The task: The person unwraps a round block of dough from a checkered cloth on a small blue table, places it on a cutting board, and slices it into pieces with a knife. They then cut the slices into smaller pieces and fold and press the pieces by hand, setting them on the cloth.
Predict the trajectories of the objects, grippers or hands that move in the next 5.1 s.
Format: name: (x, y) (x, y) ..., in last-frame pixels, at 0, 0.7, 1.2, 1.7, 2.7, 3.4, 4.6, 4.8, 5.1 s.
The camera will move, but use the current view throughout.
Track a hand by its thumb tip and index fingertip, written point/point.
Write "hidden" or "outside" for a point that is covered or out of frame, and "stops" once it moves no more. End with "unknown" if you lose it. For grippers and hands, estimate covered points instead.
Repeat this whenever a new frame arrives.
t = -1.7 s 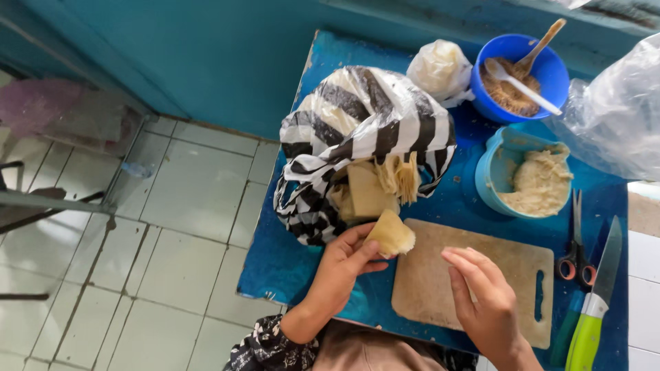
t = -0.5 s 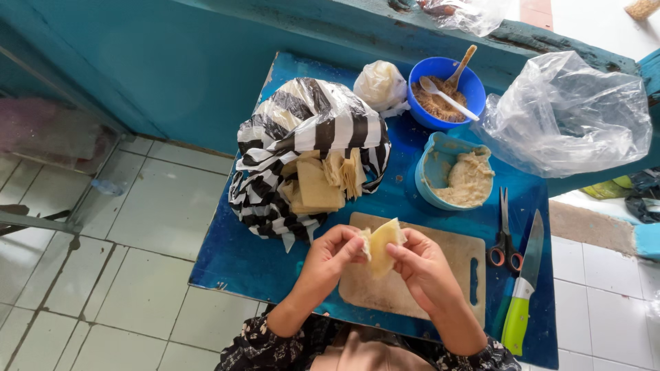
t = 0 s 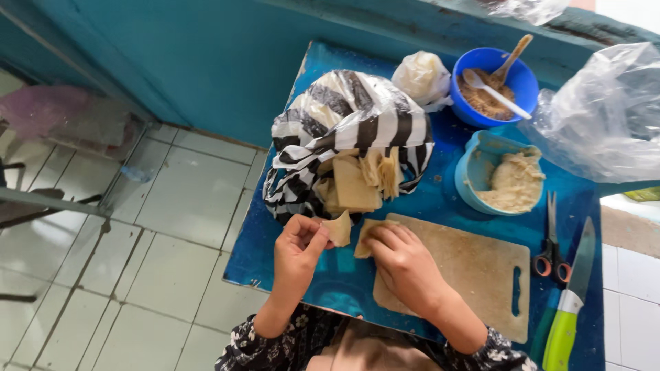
thin square dough wrapper: (337, 229) (378, 245) (390, 249) (391, 254) (407, 257) (410, 256) (382, 247) (368, 246) (397, 266)
thin torn dough wrapper: hidden hidden hidden hidden hidden hidden (418, 256) (446, 238) (421, 195)
pale yellow dough wrapper: (367, 237) (381, 230) stops
left hand: (327, 229)/(324, 230) (360, 240)/(360, 231) (373, 251)/(374, 246) (376, 252)/(377, 245) (392, 268)/(397, 262) (405, 277)/(402, 270) (360, 240)/(367, 239) (348, 238)/(356, 235) (387, 260)/(391, 250)
right hand: (379, 258)/(370, 241) (387, 246)/(384, 241) (400, 251)/(399, 238) (401, 249)/(401, 240) (406, 264)/(404, 259) (416, 275)/(417, 268) (446, 253)/(437, 249) (467, 237)/(458, 230) (413, 262)/(406, 249)

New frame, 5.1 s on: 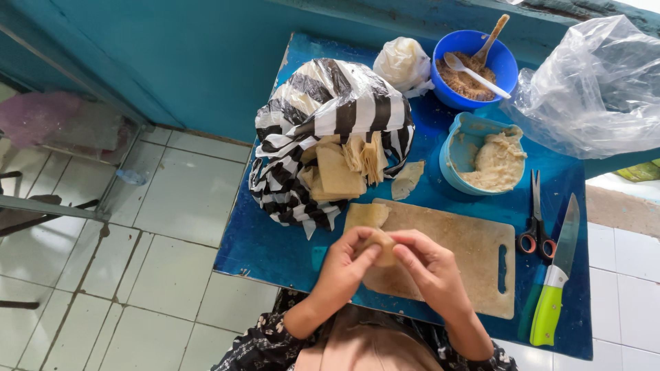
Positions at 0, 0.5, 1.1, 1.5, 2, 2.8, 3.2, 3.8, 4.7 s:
thin square dough wrapper: (383, 248) (411, 224) (404, 221) stops
thin torn dough wrapper: (407, 179) (407, 179) (411, 179) (412, 246) (403, 237) (392, 242) stops
pale yellow dough wrapper: (365, 216) (365, 216) (365, 216) (365, 216) (365, 216) (362, 222) (361, 230) (357, 246) (389, 253)
thin pale dough wrapper: hidden hidden hidden hidden hidden hidden (373, 228) (409, 234) (404, 249)
left hand: (377, 246)/(380, 236) (394, 234)/(401, 209) (351, 217)/(348, 194) (403, 242)/(401, 239) (388, 237)/(381, 229) (349, 227)/(348, 206) (359, 225)/(369, 216) (351, 238)/(364, 226) (389, 254)/(384, 241)
right hand: (402, 247)/(394, 234) (418, 224)/(421, 212) (420, 183)/(424, 180) (421, 242)/(417, 232) (410, 233)/(415, 226) (371, 210)/(368, 208) (378, 218)/(373, 220) (422, 241)/(417, 239) (411, 252)/(419, 234)

